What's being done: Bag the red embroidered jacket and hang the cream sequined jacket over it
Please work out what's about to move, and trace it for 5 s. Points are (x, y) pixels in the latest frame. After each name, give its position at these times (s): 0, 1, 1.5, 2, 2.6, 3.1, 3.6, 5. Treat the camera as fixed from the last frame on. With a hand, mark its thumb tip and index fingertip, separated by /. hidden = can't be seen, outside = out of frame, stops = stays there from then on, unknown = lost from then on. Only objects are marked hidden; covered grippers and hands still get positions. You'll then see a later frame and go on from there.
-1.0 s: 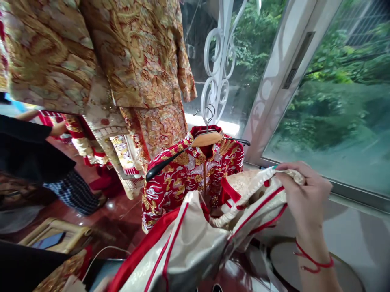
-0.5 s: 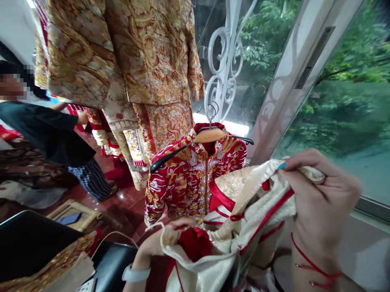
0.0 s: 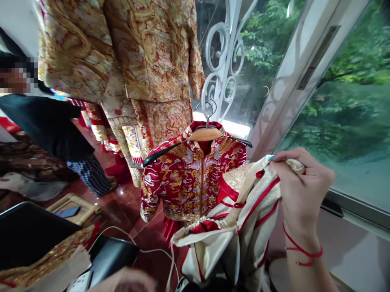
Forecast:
cream skirt with red trim: (232, 231) (218, 227) (213, 232) (182, 236) (183, 216) (187, 204) (186, 205) (186, 210)
wooden hanger with black arms: (205, 135) (205, 135) (205, 135) (205, 135) (205, 135) (202, 136) (197, 137) (205, 135)
left hand: (154, 275)/(165, 265) (173, 211)/(173, 219) (154, 212)/(164, 201) (160, 206)/(175, 196) (111, 208)/(136, 191) unknown
right hand: (276, 161)/(271, 163) (290, 172)/(285, 174) (272, 190)/(264, 192) (205, 229)/(194, 230) (223, 192)/(214, 190) (214, 153)/(215, 137) (211, 159)/(210, 139) (213, 144)/(217, 137)

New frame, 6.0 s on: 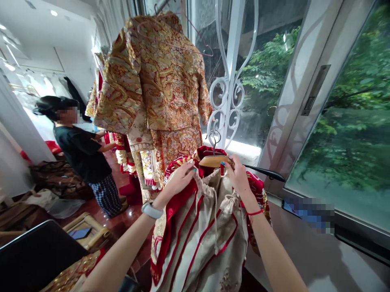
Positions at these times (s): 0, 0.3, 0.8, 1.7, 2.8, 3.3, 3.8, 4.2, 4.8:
cream skirt with red trim: (202, 235) (205, 232) (209, 242) (216, 225) (219, 230) (214, 219) (213, 215) (220, 215) (221, 212)
left hand: (194, 172)/(197, 166) (187, 169)/(185, 161) (190, 177)/(190, 177) (181, 174)/(187, 170) (202, 167)/(200, 162) unknown
right hand: (224, 162)/(225, 162) (224, 160)/(225, 161) (242, 226)/(234, 208) (275, 185)/(263, 178) (291, 183)/(269, 172) (287, 177)/(268, 168) (288, 177)/(267, 165) (293, 172)/(272, 155) (288, 155)/(268, 139)

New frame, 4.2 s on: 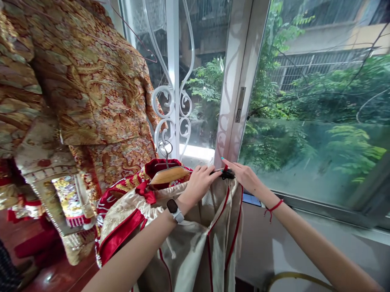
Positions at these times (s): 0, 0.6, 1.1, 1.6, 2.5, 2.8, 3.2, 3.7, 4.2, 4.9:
cream skirt with red trim: (180, 239) (181, 235) (166, 241) (168, 251) (169, 258) (178, 260) (183, 257) (182, 265) (180, 263) (174, 264)
left hand: (213, 177)/(221, 173) (217, 176)/(218, 171) (206, 175)/(209, 173) (208, 177)/(213, 176) (135, 211)/(130, 195) (133, 267)/(129, 256) outside/(166, 289) outside outside/(185, 286) outside/(184, 278)
right hand: (236, 172)/(220, 161) (231, 159)/(215, 147) (224, 183)/(223, 173) (225, 158)/(228, 149) (224, 192)/(219, 175) (234, 196)/(228, 182) (178, 281)/(169, 272) (182, 269)/(180, 264) (193, 286)/(192, 285) (198, 262)/(190, 268)

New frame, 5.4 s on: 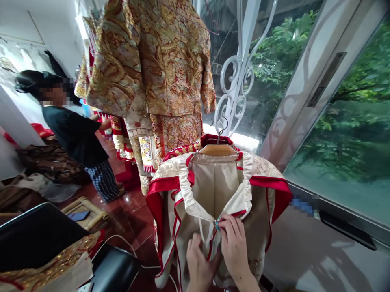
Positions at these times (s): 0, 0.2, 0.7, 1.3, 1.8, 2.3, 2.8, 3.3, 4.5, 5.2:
cream skirt with red trim: (216, 221) (217, 219) (216, 221) (215, 213) (212, 214) (212, 217) stops
left hand: (211, 241)/(205, 237) (209, 223)/(215, 227) (206, 220)/(212, 225) (205, 216)/(207, 218) (212, 191)/(214, 192) (208, 211)/(200, 205) (216, 198)/(218, 200) (215, 191)/(211, 194) (209, 179)/(208, 182) (209, 183)/(207, 191)
right hand: (223, 225)/(217, 228) (218, 222)/(214, 224) (221, 197)/(210, 197) (216, 183)/(213, 182) (215, 186)/(213, 184) (217, 188)/(215, 190) (217, 192)/(215, 193) (223, 191)/(219, 190) (214, 184)/(213, 182) (216, 187)/(213, 192)

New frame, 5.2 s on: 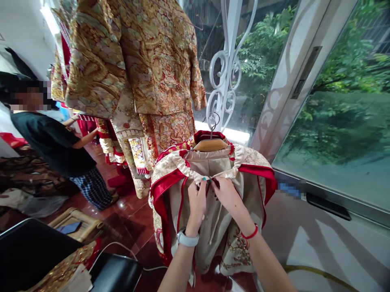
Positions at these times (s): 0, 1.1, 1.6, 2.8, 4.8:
wooden hanger with black arms: (211, 145) (211, 145) (211, 145) (217, 154) (210, 145)
left hand: (205, 179)/(205, 187) (213, 194)/(218, 191) (189, 195)/(190, 194) (182, 148)/(185, 156) unknown
right hand: (213, 182)/(210, 187) (212, 182)/(219, 190) (242, 161)/(238, 166) (241, 153)/(233, 152) (228, 148)/(220, 139)

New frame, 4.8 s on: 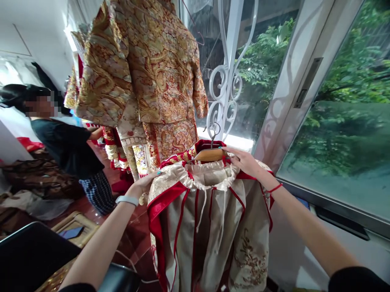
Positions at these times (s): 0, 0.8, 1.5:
right hand: (229, 158)/(221, 148) (226, 172)/(220, 159) (235, 191)/(232, 192)

